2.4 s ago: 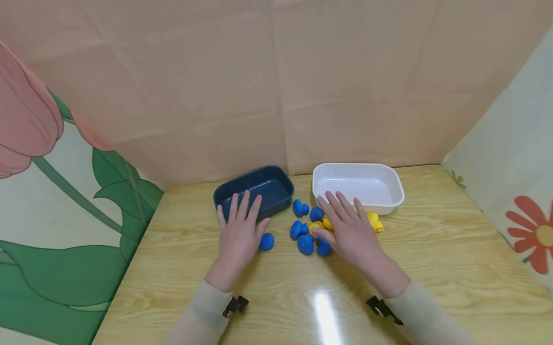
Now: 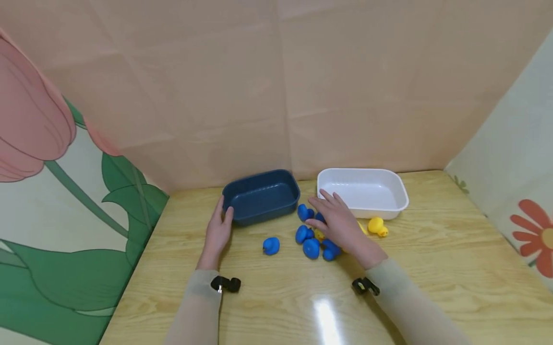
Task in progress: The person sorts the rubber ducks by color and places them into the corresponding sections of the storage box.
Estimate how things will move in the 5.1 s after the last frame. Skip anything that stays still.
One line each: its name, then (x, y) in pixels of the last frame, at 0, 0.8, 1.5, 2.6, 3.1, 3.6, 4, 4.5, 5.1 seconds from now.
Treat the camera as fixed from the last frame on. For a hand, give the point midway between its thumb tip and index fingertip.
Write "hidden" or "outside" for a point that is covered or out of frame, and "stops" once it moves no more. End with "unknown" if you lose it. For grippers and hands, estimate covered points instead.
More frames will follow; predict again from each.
dark blue tray: (261, 196) (262, 195) (263, 195) (272, 193) stops
blue rubber duck: (305, 213) (305, 213) (304, 214) (311, 209) (307, 199) (298, 191) (293, 188) hidden hidden
left hand: (236, 201) (237, 197) (237, 197) (246, 193) (248, 197) stops
right hand: (318, 211) (314, 212) (313, 214) (318, 209) (316, 199) (307, 190) (302, 187) (298, 186) (289, 200)

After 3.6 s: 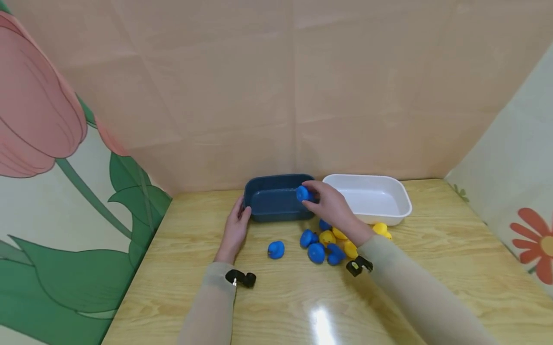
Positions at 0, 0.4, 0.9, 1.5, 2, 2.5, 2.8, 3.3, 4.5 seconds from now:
right hand: (313, 193) (308, 191) (303, 190) (296, 203) (287, 231) (283, 246) (281, 250) (281, 252) (281, 255)

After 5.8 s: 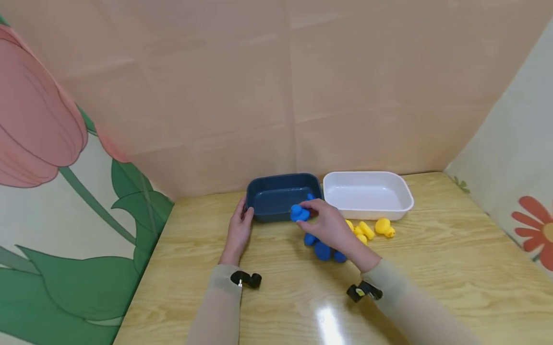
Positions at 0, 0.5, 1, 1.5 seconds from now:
blue rubber duck: (300, 214) (307, 196) (309, 187) (310, 185)
right hand: (309, 216) (317, 198) (319, 188) (320, 185)

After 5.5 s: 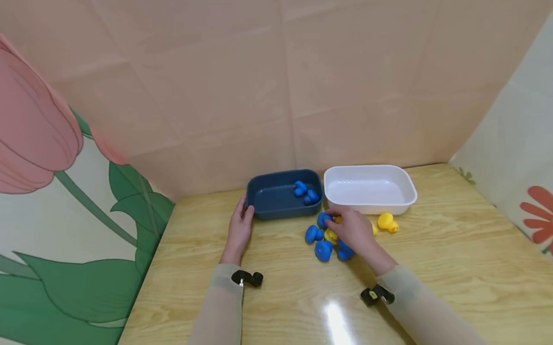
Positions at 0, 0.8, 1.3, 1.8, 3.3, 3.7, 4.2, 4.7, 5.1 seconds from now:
blue rubber duck: (324, 220) (323, 208) (317, 200) (311, 195) (293, 202) stops
right hand: (335, 217) (335, 206) (331, 198) (325, 191) (324, 194) (330, 205) (328, 216) (325, 222) (323, 224)

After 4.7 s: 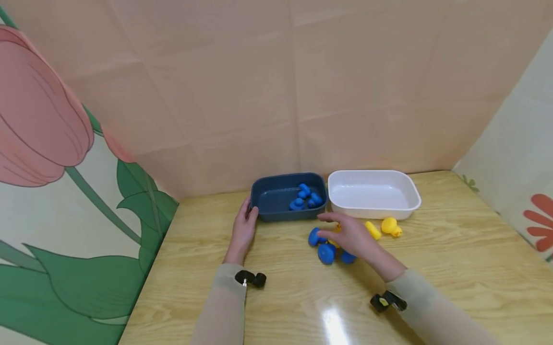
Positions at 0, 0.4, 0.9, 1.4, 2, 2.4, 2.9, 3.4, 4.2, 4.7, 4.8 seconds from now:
blue rubber duck: (316, 237) (316, 237) (316, 237) (316, 237) (316, 237) (317, 230) (317, 219) (313, 209) (311, 192) (309, 188) (308, 188)
right hand: (329, 225) (327, 227) (325, 230) (323, 233) (324, 233) (324, 228) (324, 218) (321, 210) (321, 190) (316, 185) (315, 185)

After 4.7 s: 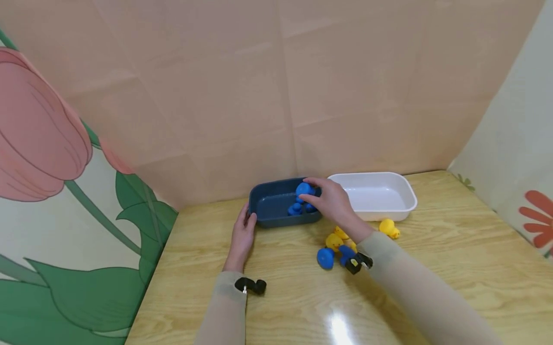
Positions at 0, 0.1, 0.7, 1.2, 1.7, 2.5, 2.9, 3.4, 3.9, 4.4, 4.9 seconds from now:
blue rubber duck: (305, 192) (305, 192) (300, 211) stops
right hand: (313, 189) (312, 189) (312, 190) (315, 192) (326, 203) (347, 227) (353, 239) (357, 246) (357, 250) stops

